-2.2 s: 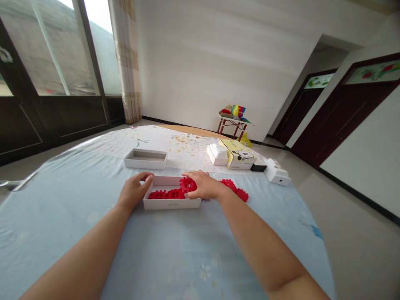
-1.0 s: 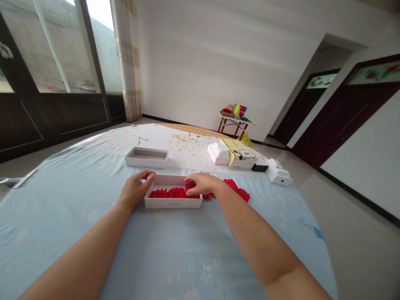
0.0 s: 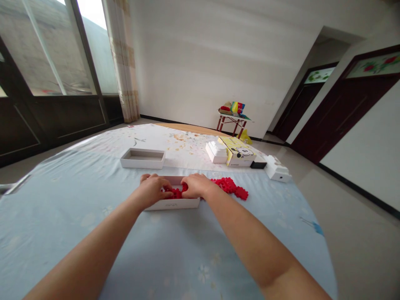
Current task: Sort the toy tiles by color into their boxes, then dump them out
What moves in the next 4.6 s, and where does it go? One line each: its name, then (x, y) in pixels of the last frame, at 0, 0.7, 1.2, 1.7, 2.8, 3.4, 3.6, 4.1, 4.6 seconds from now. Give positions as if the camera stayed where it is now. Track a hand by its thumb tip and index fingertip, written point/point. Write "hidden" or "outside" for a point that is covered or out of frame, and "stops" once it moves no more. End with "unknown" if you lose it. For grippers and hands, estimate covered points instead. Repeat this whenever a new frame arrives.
red toothed toy tile: (241, 193) (241, 193) (241, 193) (242, 190) (244, 192) (198, 180) (165, 186) (156, 194) (154, 195)
left hand: (174, 193)/(172, 194) (161, 174)/(159, 175) (151, 175)/(149, 177) (149, 176)/(149, 177) (149, 176)/(149, 177) (150, 176)/(152, 179) stops
right hand: (183, 196)/(182, 189) (186, 189)/(182, 186) (235, 177)/(230, 170) (237, 197)/(237, 184) (244, 200)/(239, 185) (196, 189)/(196, 168) (162, 196)/(160, 176) (162, 191)/(158, 182) (161, 190)/(153, 188)

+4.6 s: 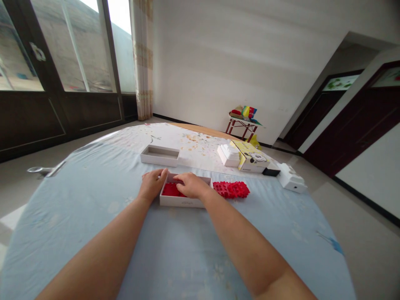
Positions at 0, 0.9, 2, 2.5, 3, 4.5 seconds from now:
red square lattice tile: (221, 188) (221, 189) (205, 181) (172, 188) stops
right hand: (178, 186)/(171, 183) (220, 188)/(217, 176) (202, 192)/(200, 170) (171, 194)/(169, 177) (179, 187)/(175, 177) (232, 188)/(229, 178)

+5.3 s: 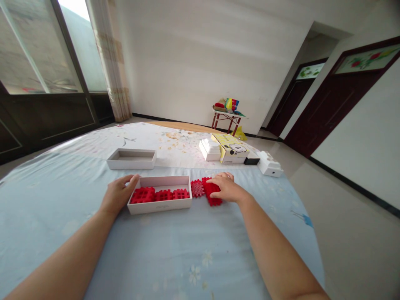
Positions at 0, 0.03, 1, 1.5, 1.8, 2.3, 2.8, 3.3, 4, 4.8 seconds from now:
red square tile with round hole: (212, 193) (212, 193) (205, 215) (204, 212) (203, 212) (204, 209) (203, 190) (165, 191) (162, 194) (162, 194)
right hand: (211, 197)/(206, 184) (211, 197)/(207, 185) (204, 207)/(201, 194) (206, 225)/(201, 200) (206, 226)/(200, 204) (206, 223)/(199, 198) (202, 204)/(196, 179) (169, 201)/(158, 184) (171, 193)/(163, 184) (176, 185)/(171, 177)

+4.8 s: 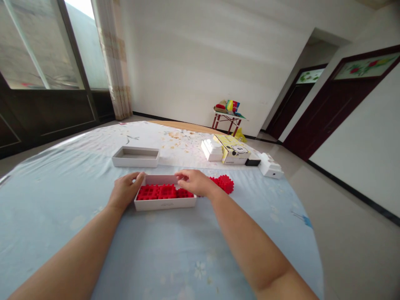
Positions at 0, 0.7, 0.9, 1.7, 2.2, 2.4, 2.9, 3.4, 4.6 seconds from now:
red solid square tile: (225, 184) (227, 182) (229, 180) (225, 182) (224, 181) (223, 176) (185, 187) (186, 190) (186, 192)
right hand: (181, 183)/(176, 175) (226, 190)/(231, 181) (231, 183)/(234, 174) (231, 191)/(217, 173) (226, 189)/(219, 174) (221, 184)/(215, 167) (186, 196)/(176, 180) (183, 196)/(178, 181) (225, 190)/(219, 175)

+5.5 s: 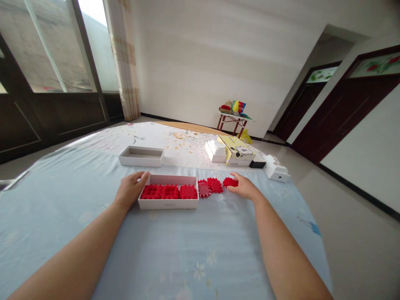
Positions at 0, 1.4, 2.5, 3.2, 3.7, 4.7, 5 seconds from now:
red toothed toy tile: (230, 182) (155, 182) (159, 180) stops
red round gear tile: (214, 186) (214, 186) (214, 186) (216, 184) (217, 185) (217, 179) (217, 175)
right hand: (228, 188)/(229, 173) (154, 182)/(162, 187) (213, 179)/(207, 174) (215, 192)/(213, 178) (217, 192)/(215, 176) (216, 183)/(216, 178) (219, 173)/(215, 175)

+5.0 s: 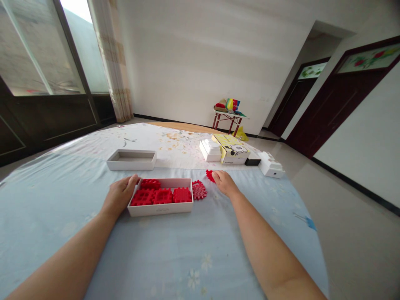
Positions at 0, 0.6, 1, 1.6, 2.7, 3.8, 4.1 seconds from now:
red round gear tile: (211, 176) (214, 176) (214, 180) (212, 177) (169, 184) stops
right hand: (213, 173)/(210, 176) (213, 178)/(213, 170) (213, 180)/(211, 172) (215, 179)/(212, 173) (180, 183)/(172, 182) (176, 182)/(174, 183) (180, 180)/(178, 182)

